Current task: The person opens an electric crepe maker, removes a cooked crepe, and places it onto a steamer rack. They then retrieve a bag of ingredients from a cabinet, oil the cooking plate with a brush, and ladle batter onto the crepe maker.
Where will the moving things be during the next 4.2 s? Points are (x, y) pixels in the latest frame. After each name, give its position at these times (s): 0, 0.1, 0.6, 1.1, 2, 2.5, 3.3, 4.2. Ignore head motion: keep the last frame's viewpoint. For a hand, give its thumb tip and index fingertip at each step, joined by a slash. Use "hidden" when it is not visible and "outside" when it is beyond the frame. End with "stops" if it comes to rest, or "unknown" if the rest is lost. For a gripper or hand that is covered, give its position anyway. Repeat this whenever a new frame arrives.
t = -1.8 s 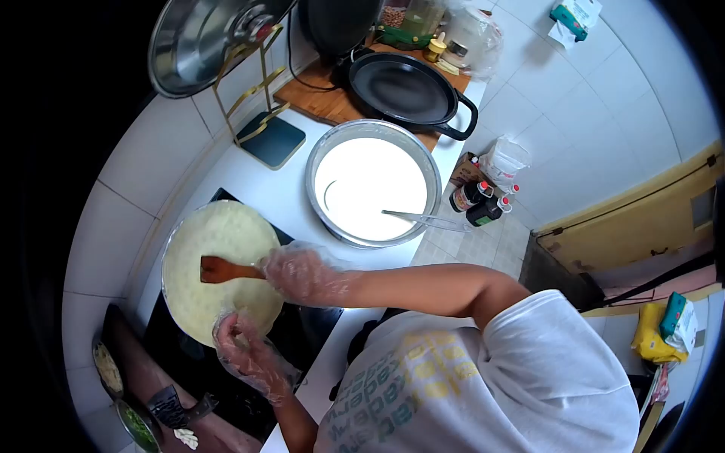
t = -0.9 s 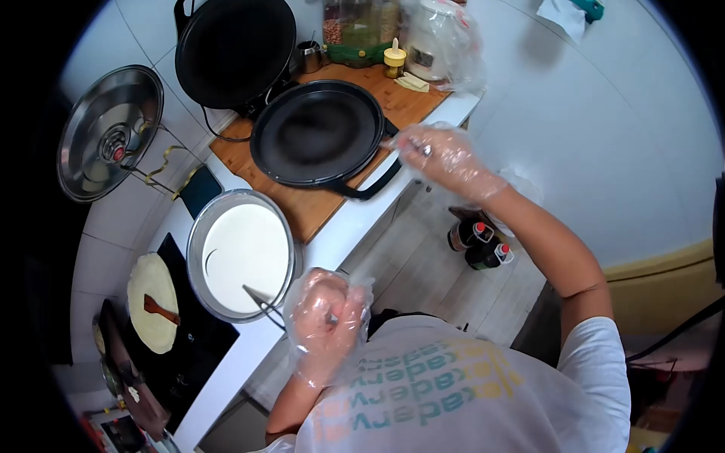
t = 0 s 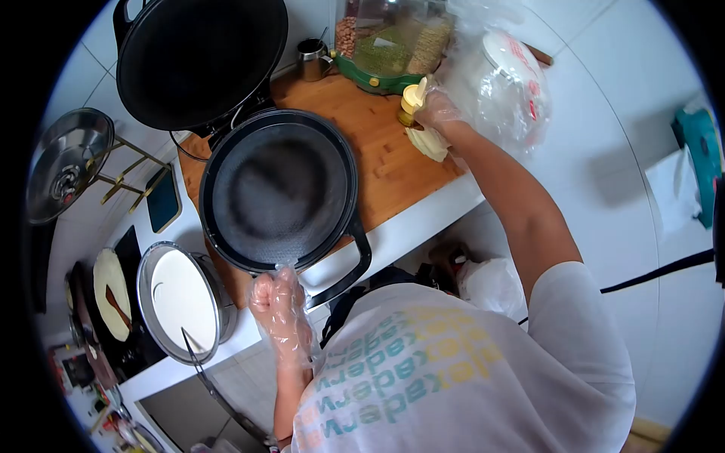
glass oil jar with yellow rim: (409, 111) (409, 110) (398, 114) (339, 170) (255, 278) (252, 301) (242, 336) (243, 350)
yellow oil brush with cap: (417, 94) (416, 93) (402, 96) (365, 130) (222, 207) (268, 177) (298, 190) (301, 161)
left hand: (286, 269)/(275, 301) (300, 264)/(289, 296) (324, 227)/(313, 260) (278, 231)/(294, 212) (216, 306)/(227, 286) (217, 324)/(230, 300) (210, 332)/(216, 303) (211, 348)/(218, 318)
right hand: (416, 111)/(427, 95) (415, 108)/(426, 93) (397, 106)/(414, 93) (353, 170)/(350, 121) (197, 197)/(199, 202) (259, 173)/(263, 172) (281, 182)/(286, 180) (283, 156)/(291, 156)

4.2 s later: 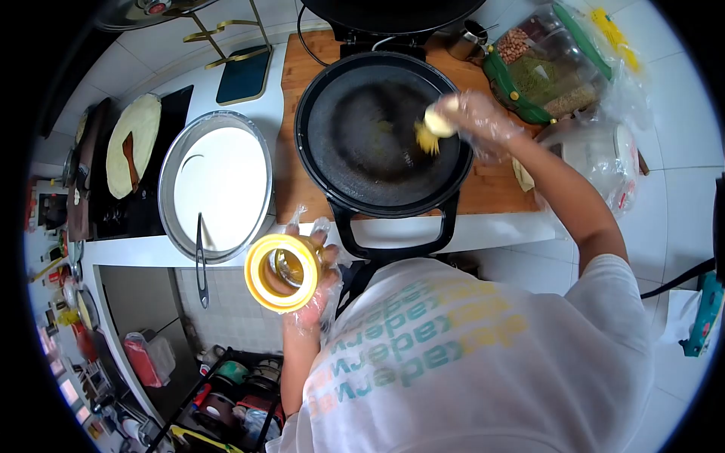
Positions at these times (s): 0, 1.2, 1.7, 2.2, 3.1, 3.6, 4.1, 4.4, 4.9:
glass oil jar with yellow rim: (283, 272) (274, 276) (269, 267) (264, 278) (275, 280) (279, 276) (276, 280) (273, 281) (282, 271)
yellow oil brush with cap: (438, 121) (383, 61) (378, 193) (320, 114) (324, 159) (313, 139) (318, 126) (354, 184) (381, 111)
left hand: (261, 257)/(292, 227) (254, 260)/(283, 233) (247, 248)/(283, 223) (239, 263)/(271, 237) (260, 266)/(280, 240) (257, 263)/(282, 239) (250, 267)/(276, 244) (253, 269)/(275, 242) (263, 258)/(294, 230)
right hand: (438, 109)/(436, 112) (388, 63)/(387, 56) (381, 192)/(381, 187) (326, 114)/(324, 105) (335, 161)/(327, 158) (325, 138)/(316, 132) (332, 128)/(323, 121) (369, 181)/(358, 179) (388, 111)/(383, 103)

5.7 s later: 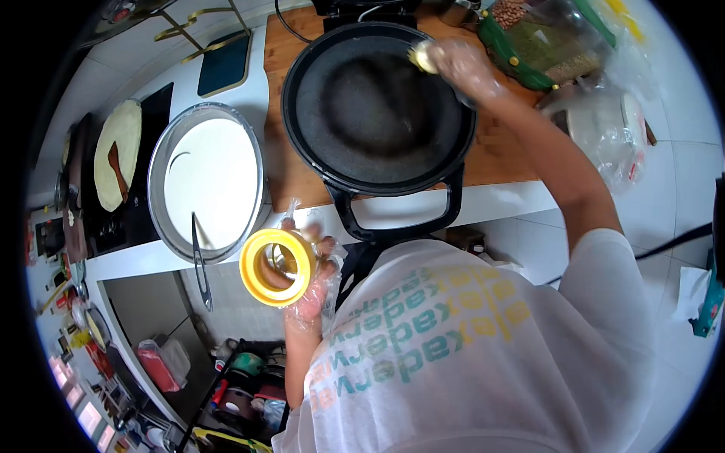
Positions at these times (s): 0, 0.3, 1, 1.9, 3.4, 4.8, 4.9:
glass oil jar with yellow rim: (279, 266) (286, 238) (425, 150) (553, 126) (480, 93) stops
yellow oil brush with cap: (426, 57) (410, 156) (517, 153) (579, 112) (494, 84) stops
left hand: (258, 253)/(290, 224) (269, 229)/(311, 197) (400, 129)/(431, 131) (505, 151)/(518, 159) (171, 265)/(190, 252) (197, 278)/(210, 290) (199, 274)/(211, 284)
right hand: (436, 57)/(433, 52) (419, 155)/(415, 144) (540, 152)/(527, 140) (560, 127)/(563, 94) (409, 209)/(403, 223) (264, 292)/(252, 265) (236, 288)/(210, 259)

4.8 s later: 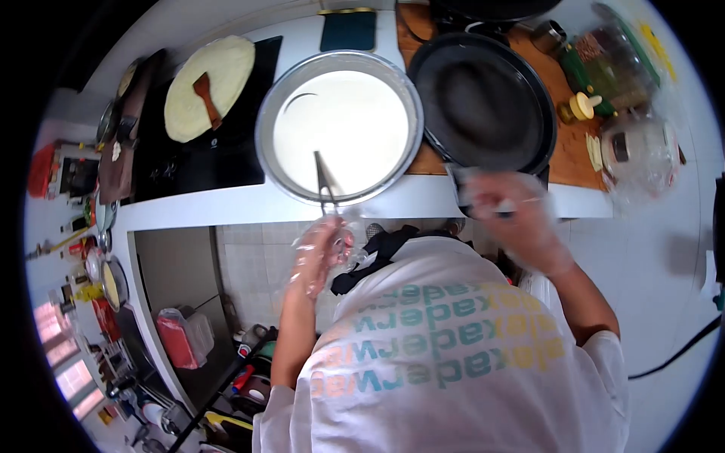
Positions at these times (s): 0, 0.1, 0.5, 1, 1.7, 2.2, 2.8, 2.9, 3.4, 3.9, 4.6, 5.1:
metal ladle: (322, 173) (322, 168) (367, 151) (388, 113) (339, 145) (411, 124) (338, 124) (344, 139) (414, 122) (379, 124) (393, 93) (405, 139)
left hand: (331, 213)/(340, 232) (339, 207)/(348, 222) (383, 176)/(408, 205) (261, 182)/(265, 178) (279, 180)/(275, 170) (279, 180)/(271, 174) (281, 180)/(274, 174) (279, 179)/(272, 175) (282, 177)/(275, 169) (286, 182)/(278, 172) (286, 183)/(275, 175) (292, 187)/(278, 178)
right hand: (479, 209)/(474, 180) (411, 217)/(392, 179) (383, 169)/(378, 157) (409, 138)/(397, 121) (367, 158)/(354, 148) (449, 150)/(432, 134) (361, 136)/(343, 127) (372, 153)/(353, 142) (454, 141)/(435, 131) (407, 141)/(389, 127) (418, 95)/(407, 91) (430, 134)/(418, 134)

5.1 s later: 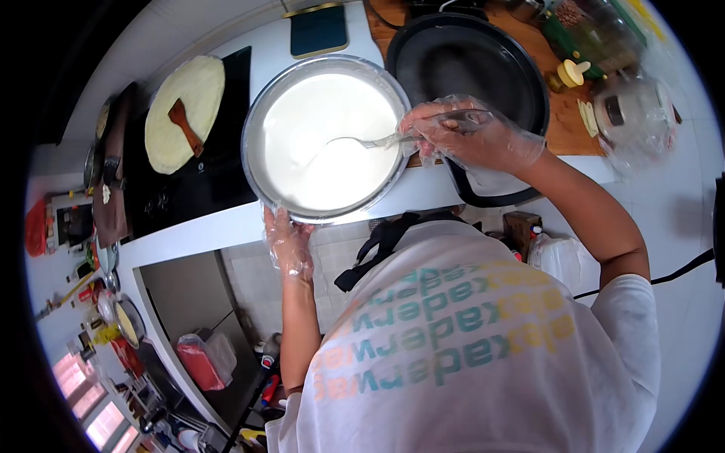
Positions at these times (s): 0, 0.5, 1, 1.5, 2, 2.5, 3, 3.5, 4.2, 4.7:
metal ladle: (394, 139) (384, 95) (390, 144) (392, 100) (410, 98) (434, 88) (433, 88) (441, 87) (553, 78) (578, 75)
right hand: (420, 133)/(408, 133) (410, 96)/(393, 93) (420, 137)/(406, 136) (423, 78)/(409, 90) (454, 55)/(435, 72) (486, 50)/(463, 65) (485, 49)/(462, 64) (495, 50)/(473, 63) (597, 67)/(578, 66) (598, 145)/(596, 127)

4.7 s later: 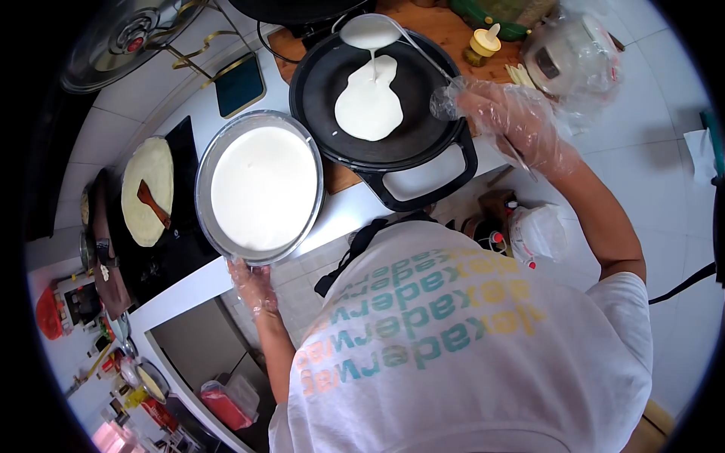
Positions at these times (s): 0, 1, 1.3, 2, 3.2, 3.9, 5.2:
metal ladle: (424, 53) (284, 150) (266, 186) (279, 173) (311, 144) (442, 64) (424, 70)
right hand: (476, 116)/(462, 98) (334, 108)/(327, 116) (292, 199)/(277, 187) (302, 122)/(301, 136) (357, 86)/(345, 99) (479, 73)/(466, 64) (464, 118)/(447, 100)

